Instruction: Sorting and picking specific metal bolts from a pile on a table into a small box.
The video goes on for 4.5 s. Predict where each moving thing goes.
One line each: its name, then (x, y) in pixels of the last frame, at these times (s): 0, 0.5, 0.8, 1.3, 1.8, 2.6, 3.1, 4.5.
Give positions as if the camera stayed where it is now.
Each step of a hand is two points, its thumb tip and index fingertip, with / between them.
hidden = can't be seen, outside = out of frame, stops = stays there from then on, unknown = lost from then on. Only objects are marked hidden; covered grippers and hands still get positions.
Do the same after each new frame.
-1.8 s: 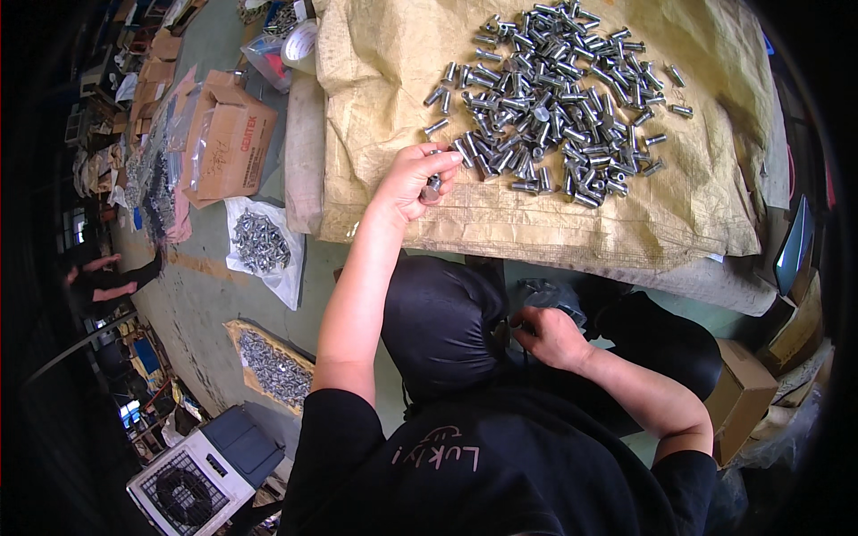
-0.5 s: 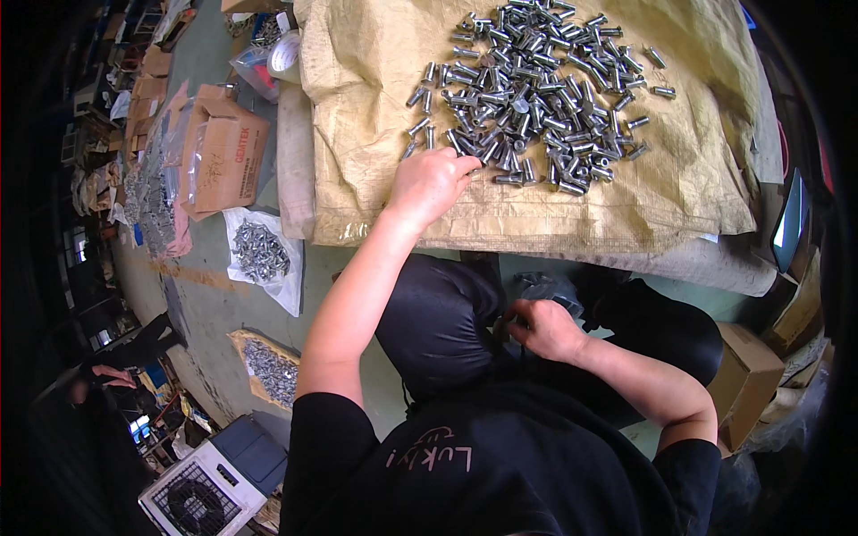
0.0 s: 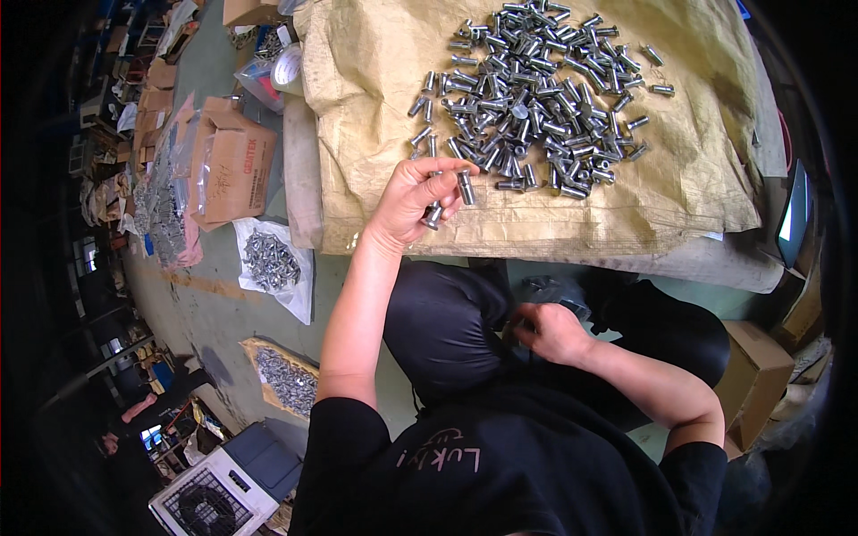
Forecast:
steel bolt: (433, 214) (424, 201) (416, 199) (352, 326) hidden hidden hidden hidden
steel bolt: (465, 186) (449, 177) (445, 156) (451, 147) hidden hidden hidden hidden
left hand: (453, 178)/(471, 169) (447, 170)/(452, 161) (430, 166)/(431, 154) (342, 303)/(344, 304) (366, 291)/(375, 279) (509, 163)/(490, 155) (458, 124)/(474, 121) (537, 185)/(539, 172)
right hand: (520, 330)/(517, 322) (520, 331)/(518, 323) (518, 331)/(518, 323) (518, 334)/(518, 326) (538, 320)/(538, 309) (523, 324)/(524, 316) (520, 328)/(520, 320) (519, 333)/(519, 324)

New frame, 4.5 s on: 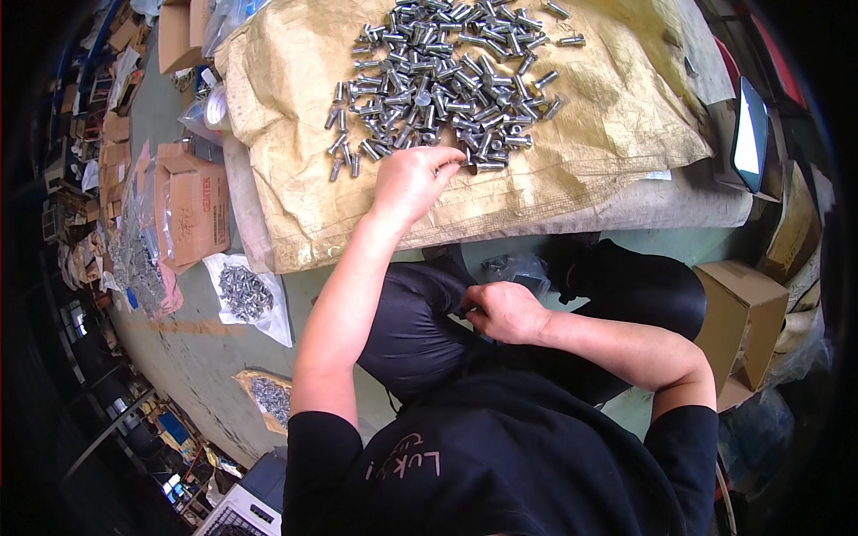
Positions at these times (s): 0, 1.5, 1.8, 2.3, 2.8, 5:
steel bolt: hidden hidden hidden (514, 140) (482, 165) hidden
left hand: (458, 167)/(459, 154) (498, 165)/(505, 141) (509, 171)/(520, 140) (530, 161)/(516, 150) (510, 156)/(503, 149) (523, 161)/(524, 137)

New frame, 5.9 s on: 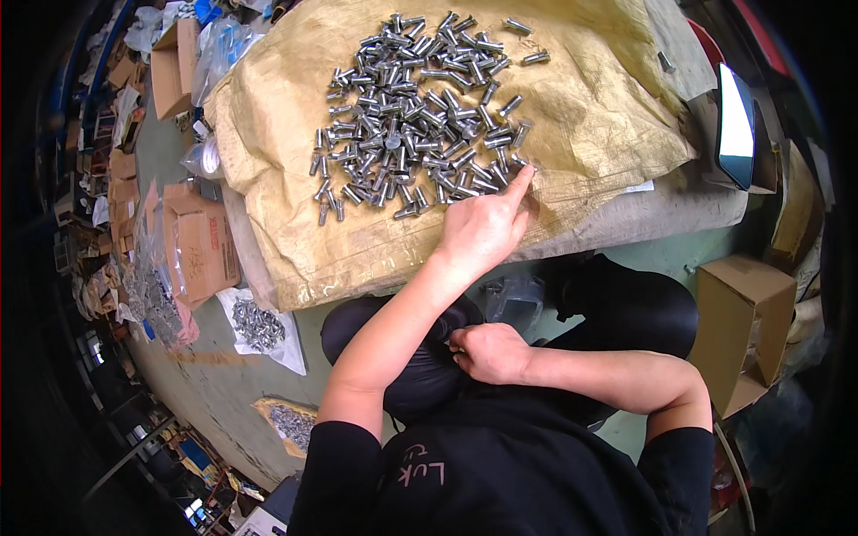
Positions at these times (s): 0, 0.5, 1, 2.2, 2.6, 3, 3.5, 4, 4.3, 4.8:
steel bolt: hidden (431, 145) (391, 162) (427, 144) (413, 162) (378, 176) (385, 208) (395, 178) hidden hidden
steel bolt: hidden hidden hidden hidden (418, 140) (420, 153) (395, 173) hidden hidden hidden
steel bolt: hidden hidden hidden hidden hidden hidden hidden hidden (446, 119) (458, 135)
left hand: (522, 216)/(525, 170) (437, 152)/(429, 138) (391, 148)/(402, 143) (438, 137)/(436, 125) (422, 145)/(416, 133) (423, 166)/(420, 150) (379, 170)/(400, 160) (400, 130)/(409, 139) (458, 131)/(444, 112) (448, 147)/(442, 123)

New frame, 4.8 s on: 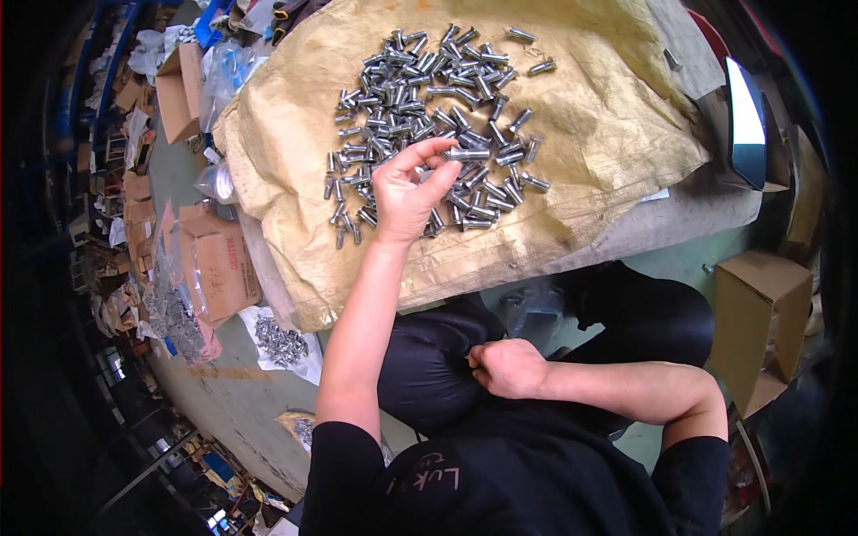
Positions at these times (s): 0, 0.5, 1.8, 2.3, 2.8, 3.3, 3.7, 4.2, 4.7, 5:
steel bolt: (468, 154) (459, 165) (452, 191) hidden hidden hidden hidden hidden hidden hidden
left hand: (458, 167)/(451, 143) (444, 180)/(440, 149) (433, 195)/(439, 163) (461, 159)/(464, 141) (455, 188)/(460, 168) (413, 172)/(425, 136) (403, 187)/(410, 160) (395, 207)/(401, 166) (378, 211)/(384, 180) (385, 174)/(385, 138)
right hand: (478, 373)/(481, 365) (479, 373)/(481, 365) (479, 372)/(482, 364) (479, 374)/(482, 366) (478, 373)/(480, 366) (480, 373)/(481, 365) (482, 373)/(481, 365) (475, 299)/(474, 287) (475, 86)/(462, 66) (405, 135)/(389, 115)

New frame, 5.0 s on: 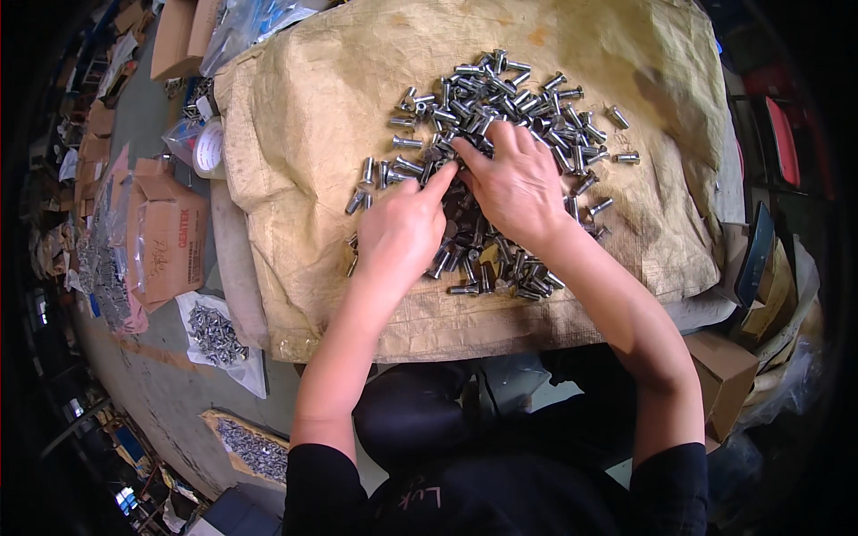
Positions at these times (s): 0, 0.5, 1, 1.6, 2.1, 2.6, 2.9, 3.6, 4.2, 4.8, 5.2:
pile of steel bolts: (489, 172) (478, 177) (477, 181) (467, 180) (472, 179) (473, 180) stops
handful of steel bolts: hidden hidden (391, 253) (450, 272) (414, 279) (372, 280) (274, 376) hidden hidden hidden hidden
left hand: (436, 208)/(451, 167) (356, 195)/(358, 169) (376, 204)/(410, 203) (442, 230)/(470, 231) (423, 234)/(443, 227) (369, 232)/(392, 220) (251, 355)/(257, 345) (327, 362)/(321, 364) (291, 393)/(294, 382) (316, 372)/(321, 371) (267, 368)/(254, 370)
right hand: (473, 172)/(462, 142) (527, 130)/(517, 118) (493, 130)/(483, 128) (497, 215)/(500, 199) (473, 157)/(459, 140) (452, 219)/(421, 201) (519, 206)/(509, 190) (441, 156)/(451, 147) (470, 308)/(470, 301) (433, 384)/(431, 366) (495, 356)/(494, 343)

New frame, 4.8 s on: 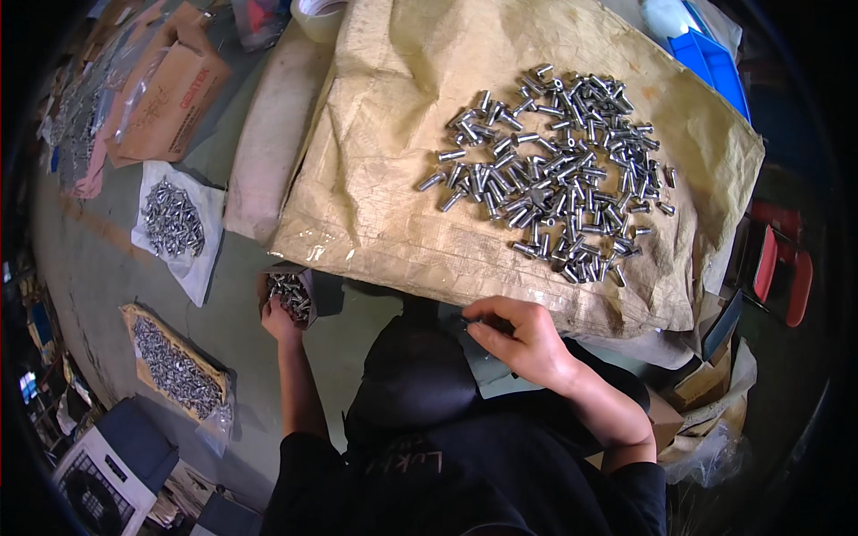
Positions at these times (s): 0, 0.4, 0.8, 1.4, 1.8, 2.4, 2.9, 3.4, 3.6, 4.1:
pile of steel bolts: (552, 172) (552, 172) (559, 166) (553, 168) (544, 167) (548, 166) (542, 166) (532, 167) (533, 167) (540, 167)
left hand: (276, 293)/(282, 293) (236, 269)/(218, 267) (518, 216)/(529, 171) (544, 228)/(555, 177) (529, 265)/(542, 216) (558, 249)/(569, 200) (550, 165)/(561, 126) (595, 130)/(607, 90) (594, 108)/(592, 61) (590, 165)/(612, 130)
right hand: (476, 330)/(474, 311) (531, 320)/(528, 309) (526, 333)/(525, 319) (524, 366)/(519, 350) (519, 368)/(516, 352) (511, 372)/(511, 353) (514, 371)/(513, 356) (513, 372)/(511, 355) (518, 375)/(515, 359) (518, 378)/(518, 362)

